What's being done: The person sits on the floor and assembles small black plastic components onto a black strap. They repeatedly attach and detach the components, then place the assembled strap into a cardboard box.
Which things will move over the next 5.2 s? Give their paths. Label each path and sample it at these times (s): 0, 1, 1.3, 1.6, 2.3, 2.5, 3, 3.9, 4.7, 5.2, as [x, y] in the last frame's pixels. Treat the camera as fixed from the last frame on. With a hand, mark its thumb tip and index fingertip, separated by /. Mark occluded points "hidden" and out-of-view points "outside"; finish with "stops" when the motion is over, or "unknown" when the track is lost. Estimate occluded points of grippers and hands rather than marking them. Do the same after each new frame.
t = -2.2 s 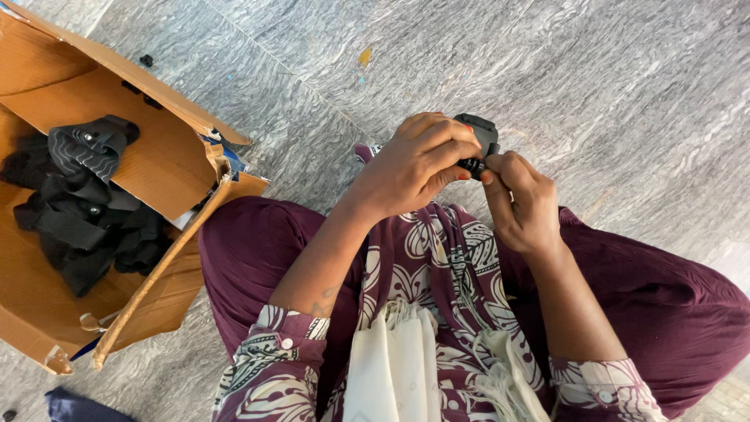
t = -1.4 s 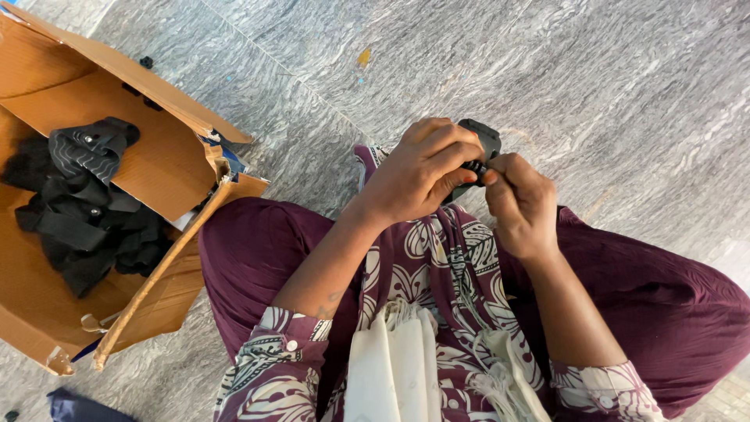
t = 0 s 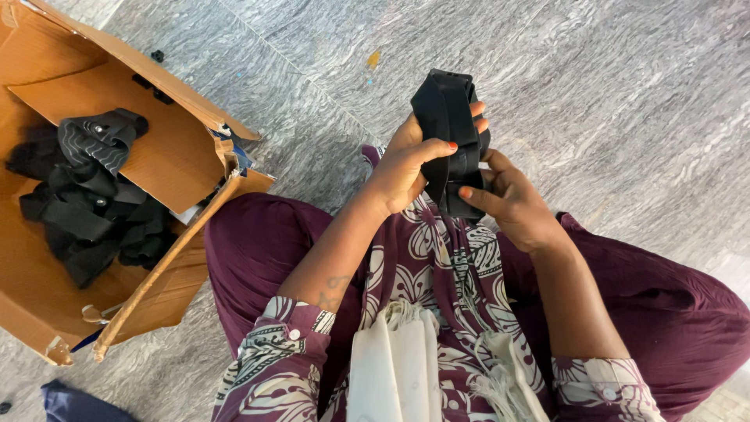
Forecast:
black elastic strap with mount plate: [451, 141] [162, 80] outside [25, 234] hidden hidden hidden hidden hidden hidden
left hand: [447, 148]/[459, 102] [144, 87]/[143, 72] outside [63, 101]/outside [170, 196]/[170, 196] [175, 220]/[184, 226] [184, 246]/[153, 236] [179, 226]/[128, 216] [191, 238]/[184, 222] [100, 235]/[94, 210]
right hand: [462, 191]/[462, 156] [459, 178]/[459, 169] [449, 194]/[450, 178] [447, 198]/[449, 183] [440, 196]/[445, 186] [440, 196]/[444, 187] [439, 197]/[444, 188] [440, 196]/[444, 187] [441, 194]/[443, 186] [457, 179]/[455, 152]

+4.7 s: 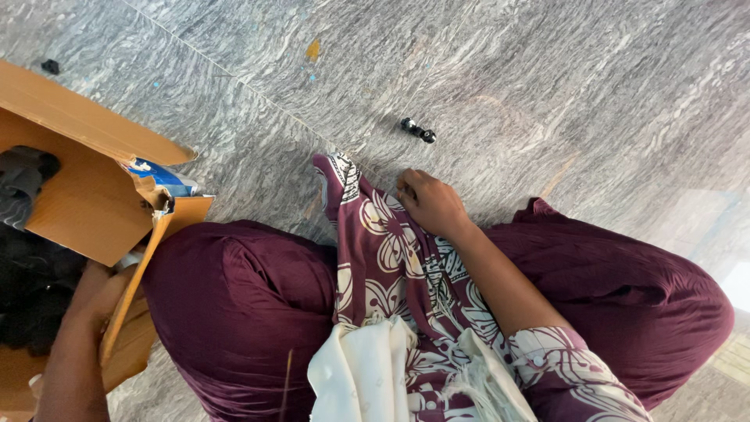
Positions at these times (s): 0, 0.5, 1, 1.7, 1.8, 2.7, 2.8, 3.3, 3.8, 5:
black jointed plastic mount: [418, 130] [419, 141] [430, 139] [433, 141] [428, 140] [411, 148] [406, 151] [427, 140] [424, 151] [417, 141]
white USB charger: hidden outside [385, 149] [404, 153] [404, 153] [399, 153] [400, 152] [405, 142] [400, 148] hidden
left hand: [138, 266]/[128, 248] [1, 308]/outside [388, 153]/[384, 133] [386, 145]/[388, 130] [381, 135]/[380, 116] [394, 174]/[395, 139] [390, 166]/[392, 141] [394, 154]/[390, 131] [414, 155]/[416, 128] [407, 145]/[415, 122]
right hand: [400, 194]/[403, 184] [416, 175]/[411, 148] [426, 169]/[425, 153] [422, 165]/[425, 144] [418, 165]/[419, 145] [411, 173]/[402, 149] [410, 172]/[400, 151] [427, 160]/[423, 140] [419, 165]/[432, 146] [427, 155]/[424, 141]

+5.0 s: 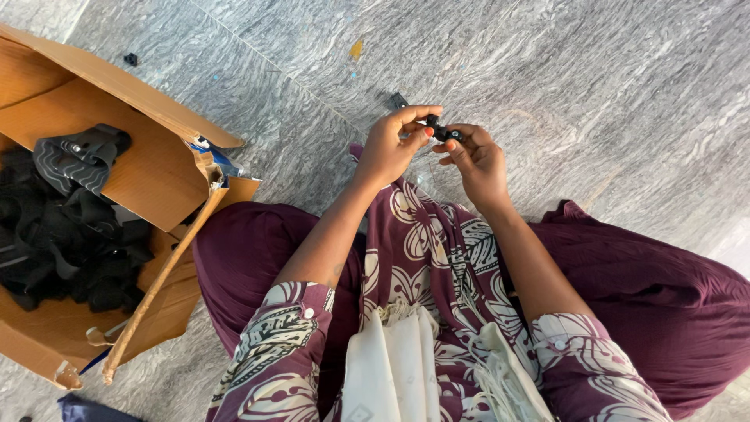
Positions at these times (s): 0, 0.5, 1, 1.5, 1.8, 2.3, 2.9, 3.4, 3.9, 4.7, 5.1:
black jointed plastic mount: [442, 130] [443, 133] [447, 139] [445, 131] [445, 134] [447, 135] [447, 129] [446, 131] [447, 133] [430, 118] [441, 129]
left hand: [431, 131]/[440, 110] [434, 126]/[447, 112] [441, 139]/[449, 129] [432, 128]/[438, 112] [437, 133]/[443, 118] [451, 151]/[447, 121] [436, 132]/[449, 110] [439, 135]/[444, 114] [446, 140]/[442, 118] [419, 115]/[420, 96] [430, 133]/[437, 113]

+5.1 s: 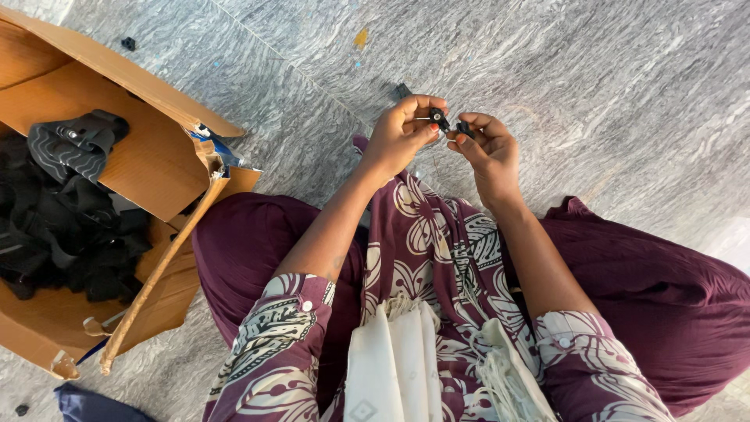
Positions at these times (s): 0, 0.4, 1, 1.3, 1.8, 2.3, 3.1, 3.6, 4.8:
left hand: [436, 127]/[444, 106] [438, 128]/[452, 104] [433, 120]/[439, 105] [433, 124]/[431, 103] [440, 128]/[441, 110] [435, 120]/[439, 94] [439, 122]/[450, 96] [438, 116]/[441, 103] [449, 139]/[453, 103]
right hand: [459, 137]/[462, 118] [457, 138]/[459, 117] [454, 138]/[458, 118] [452, 140]/[455, 122] [456, 137]/[454, 126] [449, 142]/[467, 119] [449, 143]/[457, 126] [471, 126]/[477, 120] [469, 129]/[470, 121]

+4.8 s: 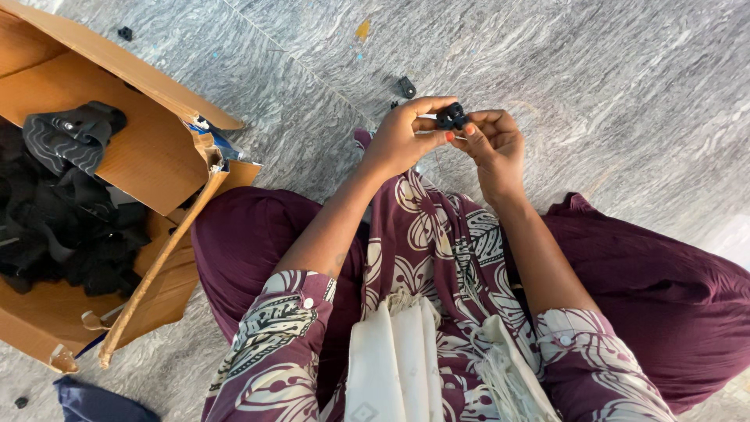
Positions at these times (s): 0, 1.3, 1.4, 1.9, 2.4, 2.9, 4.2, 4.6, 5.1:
black jointed plastic mount: [452, 116] [448, 117] [445, 117] [338, 28] [243, 73] [153, 117] stops
white USB charger: [433, 120] [433, 120] [433, 120] [433, 120] [433, 120] [433, 120] [429, 137] stops
left hand: [451, 137]/[455, 100] [445, 127]/[440, 110] [445, 128]/[437, 111] [337, 51]/[325, 22] [33, 100]/outside [432, 115]/[433, 86] [419, 147]/[429, 115] [421, 143]/[426, 119] [424, 150]/[429, 123]
right hand: [471, 126]/[472, 119] [457, 132]/[462, 116] [459, 131]/[463, 119] [469, 127]/[473, 115] [462, 131]/[471, 119] [433, 163]/[426, 128] [427, 149]/[436, 134] [436, 147]/[442, 136] [445, 139]/[446, 137]

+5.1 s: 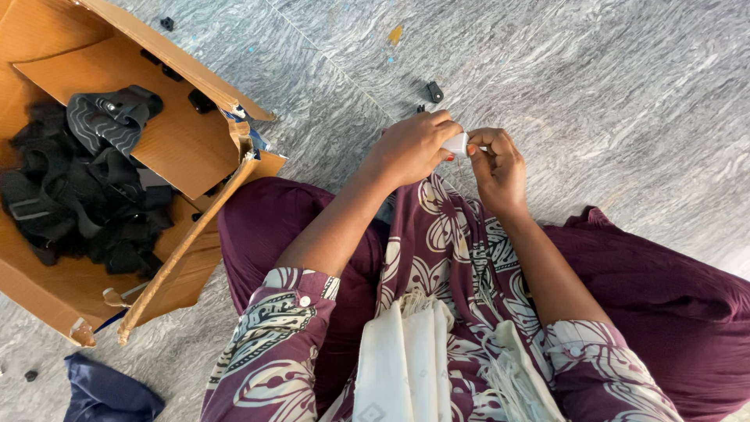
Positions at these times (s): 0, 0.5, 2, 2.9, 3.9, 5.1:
white USB charger: [455, 143] [454, 129] [58, 174] hidden hidden hidden
black strap with plastic mount: hidden hidden hidden hidden [134, 249] [155, 74]
left hand: [452, 157]/[458, 131] [458, 129]/[456, 102] [299, 79]/[290, 52] [146, 206]/[164, 235] [174, 244]/[130, 234] [183, 145]/[163, 136]
right hand: [473, 148]/[474, 146] [475, 149]/[478, 142] [460, 163]/[462, 155] stops

